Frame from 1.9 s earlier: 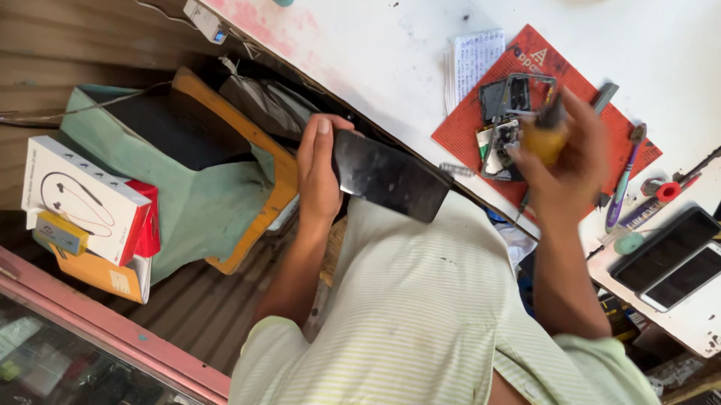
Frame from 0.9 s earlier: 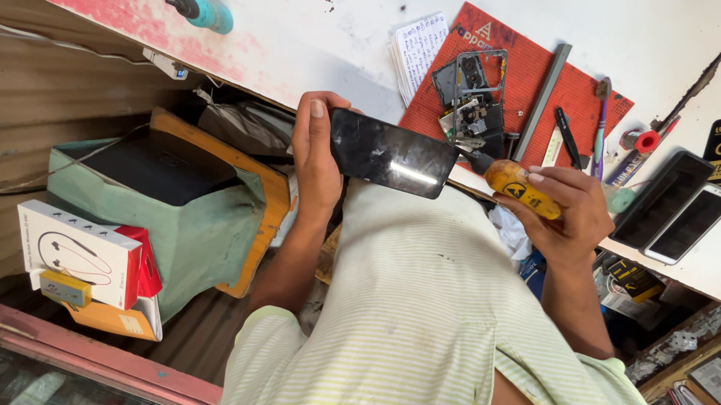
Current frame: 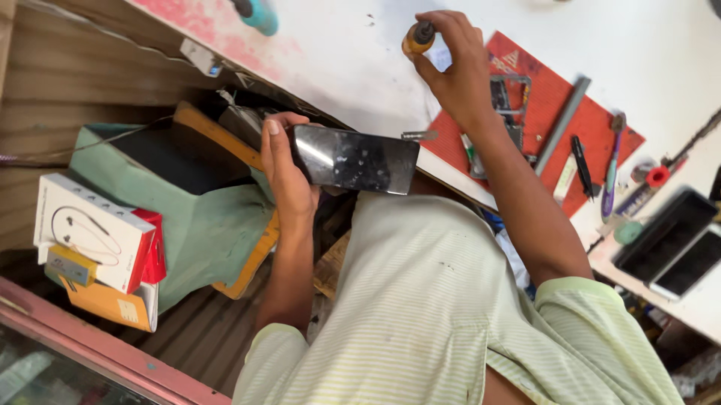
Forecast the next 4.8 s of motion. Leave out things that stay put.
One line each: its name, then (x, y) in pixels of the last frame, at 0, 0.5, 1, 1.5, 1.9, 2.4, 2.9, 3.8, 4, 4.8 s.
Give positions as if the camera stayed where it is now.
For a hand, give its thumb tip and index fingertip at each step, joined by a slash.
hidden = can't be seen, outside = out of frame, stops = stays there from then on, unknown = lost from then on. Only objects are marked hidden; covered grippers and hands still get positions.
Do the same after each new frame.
black smartphone: (354, 160) (356, 146) (368, 140) (305, 163) (287, 167) (314, 128) (411, 106) (436, 106) (442, 105) (339, 124)
yellow squeeze bottle: (418, 38) (413, 11) (413, 11) outside outside stops
teal squeeze bottle: (257, 15) (257, 15) (257, 15) (257, 15) (257, 15) (487, 78) (550, 147) (570, 147) (567, 145) outside
thin metal razor blade: (419, 135) (422, 114) (436, 115) (353, 118) (330, 120) (370, 83) (492, 87) (525, 92) (531, 92) (408, 84)
left hand: (269, 124)/(300, 124) (262, 111)/(296, 108) (279, 98)/(312, 101) (211, 157)/(244, 148) (196, 168)/(231, 156) (220, 118)/(255, 107) (329, 51)/(359, 60) (355, 48)/(388, 57) (362, 44)/(397, 55) (240, 100)/(276, 92)
right hand: (415, 58)/(423, 20) (440, 34)/outside (458, 61)/(458, 54) outside outside (461, 90)/(497, 52) (535, 156)/(570, 132) (550, 154)/(590, 132) (546, 153)/(588, 130) (410, 23)/outside

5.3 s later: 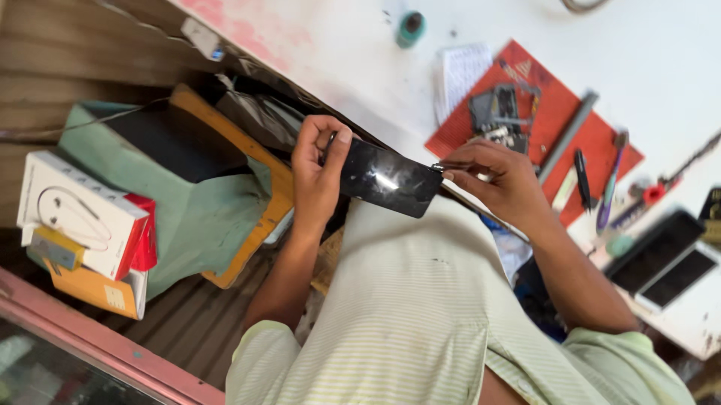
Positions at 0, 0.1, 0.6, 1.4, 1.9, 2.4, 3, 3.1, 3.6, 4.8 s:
black smartphone: (385, 178) (402, 189) (431, 202) (426, 210) (408, 201) (404, 207) (414, 226) (412, 225) (408, 217) (410, 220)
thin metal razor blade: (446, 168) (464, 180) (487, 200) (480, 205) (466, 189) (466, 200) (467, 215) (463, 216) (459, 200) (459, 215)
left hand: (344, 133)/(341, 134) (365, 146)/(364, 144) (403, 155)/(412, 164) (391, 173)/(396, 177) (378, 157)/(385, 167) (427, 195)/(408, 190) (430, 207)/(414, 210) (425, 208)/(412, 213) (415, 192)/(399, 203) (406, 194)/(399, 197)
right hand: (450, 175)/(446, 161) (463, 186)/(461, 176) (484, 206)/(481, 191) (486, 210)/(482, 203) (470, 189)/(465, 186) (462, 193)/(454, 185) (471, 220)/(466, 210) (473, 219)/(467, 212) (466, 204)/(465, 197) (462, 221)/(461, 213)

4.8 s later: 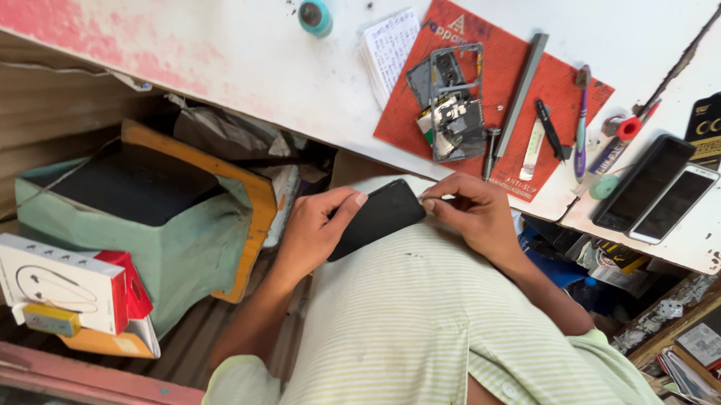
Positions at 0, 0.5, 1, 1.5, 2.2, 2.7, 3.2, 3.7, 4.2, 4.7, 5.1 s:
black smartphone: (374, 219) (371, 217) (371, 219) (367, 198) (305, 163) (339, 153) (344, 156) (323, 159) (398, 171) (439, 191) (440, 193)
teal squeeze bottle: (314, 17) (314, 17) (314, 17) (314, 17) (366, 36) (449, 111) (463, 108) outside outside stops
thin metal razor blade: (426, 200) (427, 202) (427, 207) (423, 169) (316, 82) (376, 78) (381, 82) (336, 74) (433, 93) (485, 125) (486, 129)
left hand: (362, 195)/(359, 198) (356, 196)/(353, 200) (357, 196)/(354, 202) (341, 177)/(345, 189) (272, 165)/(292, 170) (307, 145)/(319, 160) (312, 148)/(325, 161) (291, 158)/(309, 162) (367, 164)/(382, 169) (412, 180)/(419, 192) (417, 182)/(421, 191)
right hand: (429, 206)/(427, 198) (430, 212)/(429, 204) (430, 216)/(429, 210) (431, 174)/(428, 166) (360, 53)/outside (445, 117)/(465, 91) (453, 117)/(480, 89) (326, 10)/outside (450, 108)/(435, 91) (498, 127)/(488, 120) (495, 133)/(486, 128)

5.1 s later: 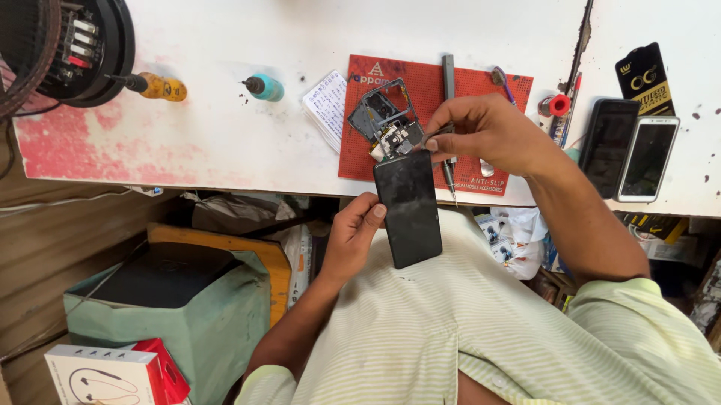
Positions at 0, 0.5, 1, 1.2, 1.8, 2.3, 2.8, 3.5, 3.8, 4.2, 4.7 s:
black smartphone: (408, 209) (416, 216) (421, 216) (420, 216) (413, 218) (407, 216) (404, 209) (408, 209) (410, 213) (413, 217) (415, 219)
thin metal razor blade: (426, 143) (428, 153) (436, 156) (436, 158) (430, 166) (421, 168) (419, 172) (424, 181) stops
left hand: (382, 205)/(392, 213) (415, 179)/(416, 157) (413, 183)/(420, 162) (414, 184)/(419, 164) (402, 188)/(408, 169) (400, 186)/(403, 165) (397, 173)/(400, 157) (392, 175)/(399, 163) (399, 189)/(402, 170) (399, 193)/(402, 175) (404, 198)/(409, 180)
right hand: (434, 144)/(426, 142) (439, 159)/(429, 149) (446, 161)/(437, 150) (449, 161)/(441, 152) (439, 171)/(441, 161) (431, 175)/(432, 166) (428, 179)/(428, 169) (433, 191)/(436, 177) (430, 196)/(432, 182) (430, 192)/(434, 181) (432, 193)/(438, 179)

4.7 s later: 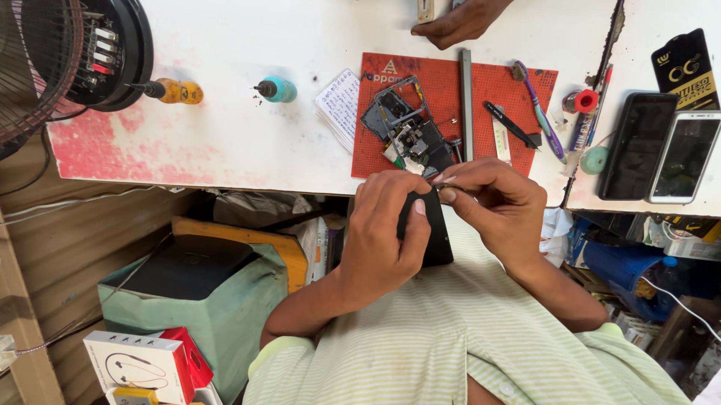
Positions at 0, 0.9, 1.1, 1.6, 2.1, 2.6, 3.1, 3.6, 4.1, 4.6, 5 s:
thin metal razor blade: (440, 188) (440, 183) (441, 184) (445, 188) (450, 190) (453, 190) (455, 179) (455, 181) (463, 180) (463, 181) (457, 181)
left hand: (417, 206)/(422, 189) (415, 205)/(422, 187) (417, 205)/(424, 186) (418, 208)/(427, 191) (424, 208)/(431, 191) (426, 204)/(433, 190) (428, 200)/(437, 181) (440, 199)/(440, 181) (441, 200)/(444, 183) (447, 199)/(450, 186) (438, 195)/(442, 180)
right hand: (447, 198)/(453, 184) (449, 188)/(446, 175) (450, 190)/(447, 177) (451, 198)/(454, 184) (457, 198)/(460, 184) (464, 197)/(463, 185) (467, 186)/(461, 174) (467, 189)/(465, 175) (471, 186)/(470, 174) (473, 185)/(473, 171) (467, 187)/(470, 176)

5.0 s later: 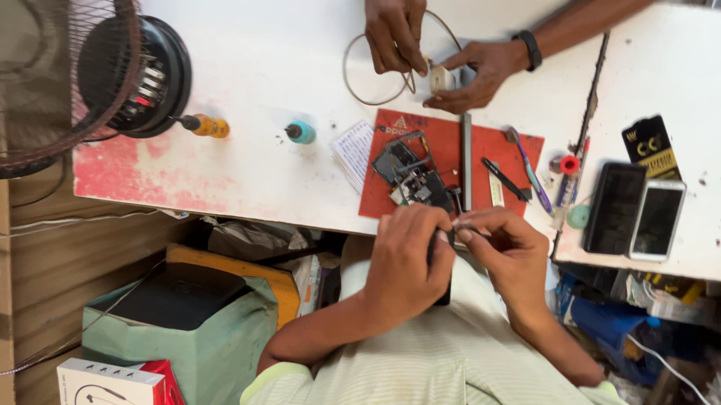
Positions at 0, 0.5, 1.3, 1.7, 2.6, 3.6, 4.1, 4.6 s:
black smartphone: (439, 268) (439, 266) (437, 269) (398, 271) (382, 318) (419, 370) outside outside
thin metal razor blade: (456, 228) (450, 232) (445, 235) (414, 229) hidden hidden hidden hidden
left hand: (441, 239)/(445, 225) (425, 240)/(436, 226) (416, 245)/(433, 230) (384, 239)/(393, 229) (322, 285)/(311, 278) (359, 380)/(353, 384) outside outside
right hand: (465, 235)/(468, 225) (458, 241)/(462, 228) (451, 244)/(451, 231) (423, 236)/(419, 224) (335, 206)/(333, 197) (299, 300)/(297, 295) (307, 221)/(295, 215) outside

